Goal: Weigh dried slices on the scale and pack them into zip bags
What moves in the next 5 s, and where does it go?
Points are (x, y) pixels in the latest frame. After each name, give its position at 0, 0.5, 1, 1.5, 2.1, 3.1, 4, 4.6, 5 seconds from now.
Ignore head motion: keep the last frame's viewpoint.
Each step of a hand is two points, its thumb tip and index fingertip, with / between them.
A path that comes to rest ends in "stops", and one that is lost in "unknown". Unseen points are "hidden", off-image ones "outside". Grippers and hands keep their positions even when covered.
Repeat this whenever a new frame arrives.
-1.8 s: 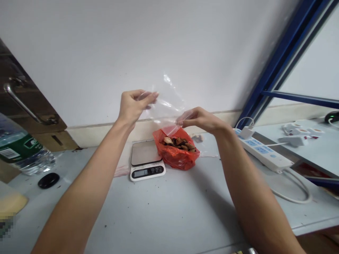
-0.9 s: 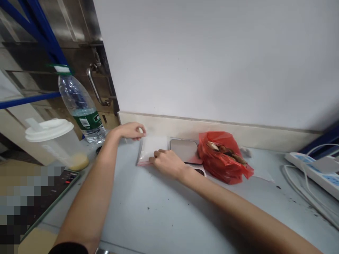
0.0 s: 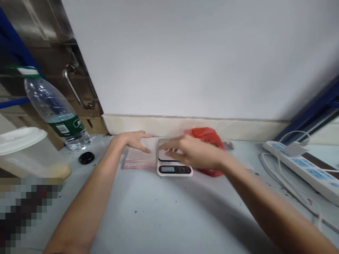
clear zip bag: (238, 155) (238, 155) (238, 155) (238, 155) hidden (182, 138) (186, 140) (187, 137) (201, 117)
red plastic bag of dried slices: (207, 150) (211, 152) (210, 150) (213, 148) (210, 153) stops
portion of dried slices: (228, 146) (228, 146) (228, 146) (228, 146) hidden (174, 142) (177, 143) (176, 140) (184, 117)
left hand: (151, 153)/(154, 136) (204, 154)/(207, 146) (207, 158)/(207, 162) (218, 165)/(206, 167) (209, 130)/(202, 132) (169, 121)/(165, 113) (180, 137)/(181, 143) (191, 121)/(190, 124) (182, 116)/(176, 104)
right hand: (169, 153)/(159, 155) (225, 145)/(224, 140) (226, 140)/(224, 133) (230, 133)/(228, 128) unknown

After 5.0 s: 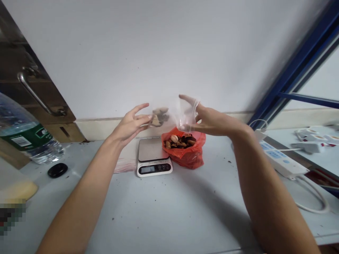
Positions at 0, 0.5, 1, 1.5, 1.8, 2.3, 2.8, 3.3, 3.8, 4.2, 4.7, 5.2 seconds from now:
clear zip bag: (172, 116) (177, 119) (174, 114) (182, 124) (176, 113) (151, 118) (111, 155) (119, 160) stops
red plastic bag of dried slices: (184, 148) (184, 148) (184, 148) (184, 148) (184, 148) (184, 148) (184, 148) (184, 148) (184, 148) (185, 151) (191, 144) (186, 146)
portion of dried slices: (159, 117) (168, 129) (158, 110) hidden hidden hidden hidden hidden hidden hidden hidden hidden
left hand: (154, 116)/(149, 105) (162, 117)/(157, 111) (160, 113)/(155, 111) (176, 111)/(171, 110) (164, 104)/(157, 103) (136, 114)/(132, 120) (97, 136)/(100, 138) (129, 156)/(134, 144) (134, 151)/(139, 139) (145, 145)/(149, 138) (143, 144)/(145, 137) (126, 168)/(128, 155)
right hand: (181, 129)/(176, 99) (189, 129)/(181, 103) (197, 125)/(193, 122) (193, 137)/(189, 134) (188, 135)/(185, 134) (171, 115)/(176, 111) (119, 154)/(115, 159) (123, 171)/(117, 172) (152, 145)/(144, 144) (176, 142)/(171, 145) (186, 122)/(179, 121) (182, 127)/(176, 124)

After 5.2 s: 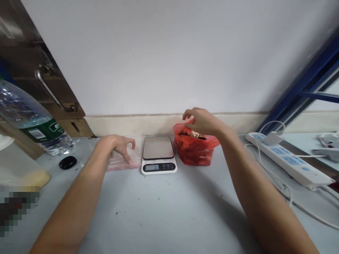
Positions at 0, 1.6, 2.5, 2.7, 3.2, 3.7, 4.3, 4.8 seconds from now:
portion of dried slices: hidden hidden hidden (192, 129) (189, 117) (155, 140) (156, 149) (156, 149)
left hand: (130, 165)/(133, 152) (134, 152)/(138, 150) (136, 151)/(141, 148) (138, 150)/(143, 148) (137, 146)/(143, 144) (135, 149)/(141, 145) stops
right hand: (188, 125)/(182, 123) (190, 143)/(188, 139) unknown

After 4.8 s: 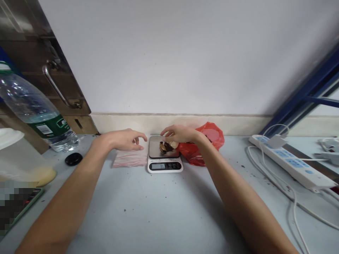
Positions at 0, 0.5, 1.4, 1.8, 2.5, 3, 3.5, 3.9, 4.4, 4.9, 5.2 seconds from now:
clear zip bag: (131, 155) (131, 155) (131, 155) (131, 155) (131, 155) (131, 155) (131, 146) (137, 134) (142, 127) (137, 144) (140, 145)
portion of dried slices: (168, 147) (168, 147) (168, 147) (168, 147) (168, 147) (168, 147) (168, 147) (168, 147) (168, 147) (158, 146) (158, 147)
left hand: (141, 148)/(145, 141) (140, 147)/(145, 141) (139, 150)/(139, 146) (140, 150)/(142, 144) (140, 150)/(143, 144) (129, 151)/(131, 152) (130, 140)/(131, 142) (145, 120)/(141, 116) (152, 140)/(150, 113) (141, 153)/(143, 131) (144, 155)/(147, 137)
right hand: (163, 140)/(159, 137) (175, 144)/(163, 136) (198, 139)/(199, 140) (193, 123)/(188, 111) (195, 133)/(181, 129) (175, 126)/(171, 126) (164, 129)/(159, 130) (156, 129)/(158, 136) (148, 123)/(153, 124) (158, 152)/(158, 154) (163, 150)/(160, 152)

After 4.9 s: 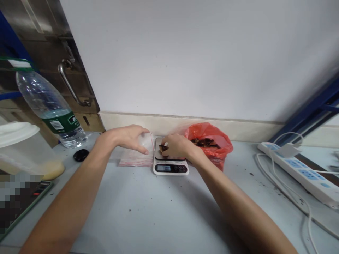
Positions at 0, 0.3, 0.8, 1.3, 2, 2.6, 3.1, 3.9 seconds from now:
clear zip bag: (144, 144) (147, 145) (155, 139) (163, 138) (173, 137) (174, 141) (174, 141) (154, 127)
portion of dried slices: (165, 147) (165, 148) (170, 131) (158, 149) (170, 148) (168, 148) (168, 149) (147, 136)
left hand: (148, 153)/(149, 132) (151, 156)/(154, 137) (167, 151)/(166, 138) (171, 136)/(173, 124) (167, 121)/(162, 123) (171, 124)/(171, 125) (170, 123)/(169, 127) (146, 107)/(143, 110)
right hand: (164, 154)/(164, 155) (169, 152)/(167, 153) (171, 142)/(160, 135) (179, 131)/(171, 129) (183, 126)/(192, 125) (167, 122)/(170, 125) (170, 124)/(173, 129) (206, 119)/(205, 119)

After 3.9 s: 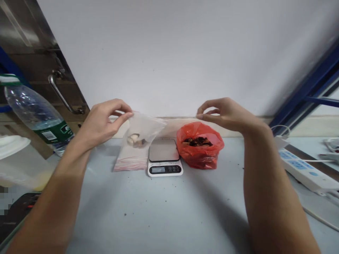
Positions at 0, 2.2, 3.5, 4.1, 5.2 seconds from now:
clear zip bag: (140, 133) (226, 156) stops
portion of dried slices: (137, 141) hidden (225, 147) stops
portion of dried slices: hidden (192, 146) (161, 148) (161, 152) (161, 152)
left hand: (133, 113)/(131, 116) (158, 144)/(159, 143) (137, 154)/(143, 145) (141, 155)/(146, 146) (134, 138)/(133, 138)
right hand: (193, 120)/(193, 120) (194, 149)/(192, 150) (163, 152)/(158, 153) (167, 143)/(162, 145) (177, 131)/(168, 130)

